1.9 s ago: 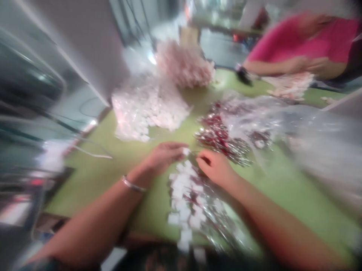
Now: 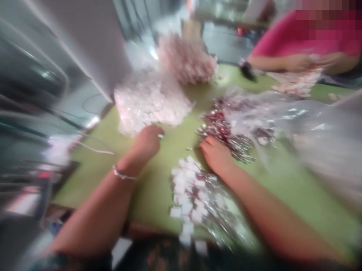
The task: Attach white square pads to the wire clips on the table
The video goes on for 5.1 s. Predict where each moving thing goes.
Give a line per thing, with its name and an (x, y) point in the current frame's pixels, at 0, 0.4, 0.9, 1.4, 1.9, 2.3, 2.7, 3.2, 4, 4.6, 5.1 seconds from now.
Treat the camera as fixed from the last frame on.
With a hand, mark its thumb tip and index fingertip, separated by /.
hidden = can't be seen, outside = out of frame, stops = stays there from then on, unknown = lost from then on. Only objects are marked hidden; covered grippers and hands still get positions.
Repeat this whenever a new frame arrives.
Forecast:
white square pad: (161, 135) (178, 140) (187, 145) (193, 153) (195, 155) (193, 149) hidden hidden hidden hidden hidden
metal wire clip: (195, 148) (201, 144) (197, 152) (201, 162) (201, 163) (198, 154) hidden hidden hidden hidden hidden
white square pad: hidden hidden hidden hidden hidden hidden hidden (179, 144) (189, 150) (190, 149) (193, 153)
left hand: (158, 136)/(164, 136) (179, 142)/(177, 136) (187, 146)/(188, 140) (191, 153)/(192, 150) (194, 156)/(195, 154) (191, 149)/(193, 144) (154, 133)/(158, 132) (178, 145)/(185, 138) (191, 147)/(191, 145) (189, 146)/(190, 148) (193, 150)/(192, 151)
right hand: (203, 147)/(201, 149) (207, 146)/(204, 146) (201, 154)/(204, 162) (200, 161)/(203, 168) (201, 162)/(205, 168) (198, 156)/(203, 165) (208, 158)/(208, 166) (211, 150)/(211, 151) (203, 155)/(202, 157) (205, 154)/(205, 159) (205, 154)/(206, 158)

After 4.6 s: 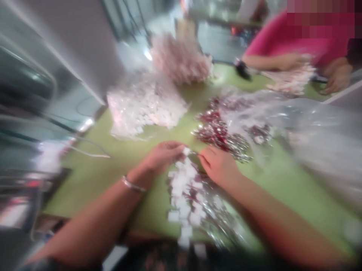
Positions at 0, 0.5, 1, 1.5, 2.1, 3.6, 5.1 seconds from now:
white square pad: (187, 151) (190, 155) (191, 156) (189, 160) hidden hidden hidden
white square pad: hidden hidden hidden hidden hidden (196, 139) (205, 148)
metal wire clip: hidden hidden hidden hidden hidden (205, 147) (214, 158)
left hand: (185, 148)/(187, 150) (190, 152)/(189, 152) (191, 154)/(191, 155) (187, 143)/(187, 143) (214, 178)/(206, 183) (200, 135)/(202, 136) (209, 149)/(206, 146)
right hand: (202, 155)/(203, 161) (202, 155)/(203, 159) (200, 157)/(201, 162) (199, 165)/(203, 172) unknown

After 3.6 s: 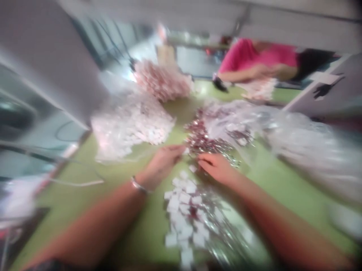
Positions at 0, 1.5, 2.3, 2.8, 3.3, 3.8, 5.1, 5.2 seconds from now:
white square pad: (186, 151) (196, 159) (193, 169) (193, 169) (193, 169) hidden hidden hidden
metal wire clip: (195, 158) (205, 168) hidden hidden hidden hidden hidden hidden
white square pad: hidden hidden hidden hidden hidden (191, 160) (201, 180) (201, 182)
metal wire clip: hidden hidden hidden hidden (201, 158) (198, 164) (211, 184) (211, 185)
left hand: (189, 148)/(191, 148) (198, 161)/(196, 158) (206, 203)/(208, 206) (153, 140)/(154, 142) (154, 137)/(156, 138) (191, 156)/(193, 156) (205, 178)/(206, 179) (207, 182)/(207, 184)
right hand: (202, 158)/(197, 161) (204, 168)/(210, 173) (202, 165)/(203, 167) (204, 163)/(204, 164) (206, 161)/(205, 162) (202, 164)/(200, 168) (218, 161)/(221, 163) (216, 162)/(217, 161)

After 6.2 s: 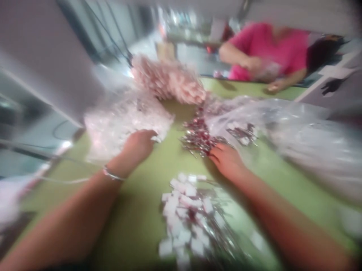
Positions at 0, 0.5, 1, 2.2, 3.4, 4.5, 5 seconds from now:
white square pad: (155, 139) (186, 155) (188, 157) (193, 162) (195, 182) stops
white square pad: hidden hidden hidden hidden hidden (187, 153) (192, 160)
left hand: (152, 138)/(156, 134) (188, 156)/(191, 149) (190, 157)/(191, 154) (193, 161)/(190, 159) (185, 171)/(182, 174) (190, 153)/(189, 155) (195, 160)/(195, 158)
right hand: (211, 155)/(210, 157) (212, 155)/(210, 156) (205, 164)/(204, 166) (198, 167)/(203, 176) (198, 159)/(196, 160) (214, 156)/(212, 158) (203, 163)/(202, 165)

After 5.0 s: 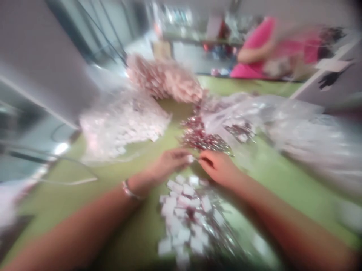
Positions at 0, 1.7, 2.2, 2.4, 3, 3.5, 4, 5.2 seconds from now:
white square pad: (190, 159) (194, 178) (194, 178) (194, 178) (194, 178) (194, 178) (194, 178) hidden
white square pad: hidden hidden hidden (160, 133) (184, 154) (184, 154) (190, 159) (183, 179)
left hand: (193, 158)/(193, 156) (169, 157)/(162, 162) (155, 139)/(158, 139) (159, 137)/(164, 131) (185, 152)/(186, 152) (188, 157)/(190, 144) (189, 160)/(193, 156) (160, 133)/(164, 126)
right hand: (201, 161)/(200, 163) (191, 162)/(188, 158) (198, 159)/(195, 158) (196, 157)/(194, 159) (197, 164)/(196, 171) (201, 160)/(199, 167) (199, 165)/(203, 174) (191, 175)/(199, 184)

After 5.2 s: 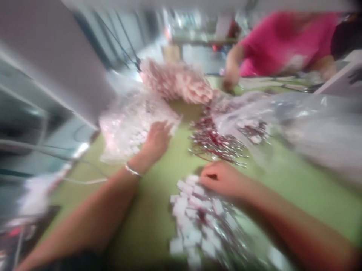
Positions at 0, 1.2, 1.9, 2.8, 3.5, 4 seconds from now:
white square pad: hidden (194, 152) (197, 154) (197, 165) (195, 173) (195, 173)
metal wire clip: hidden (207, 155) (206, 154) (204, 167) hidden hidden
left hand: (171, 134)/(175, 126) (199, 154)/(197, 146) (198, 154)/(198, 151) (180, 138)/(181, 134) (165, 136)/(166, 132) (163, 135)/(167, 129)
right hand: (202, 176)/(210, 186) (213, 159)/(212, 161) (216, 158)/(214, 164) (206, 166)/(205, 169) (221, 156)/(220, 159) (223, 162)/(224, 165)

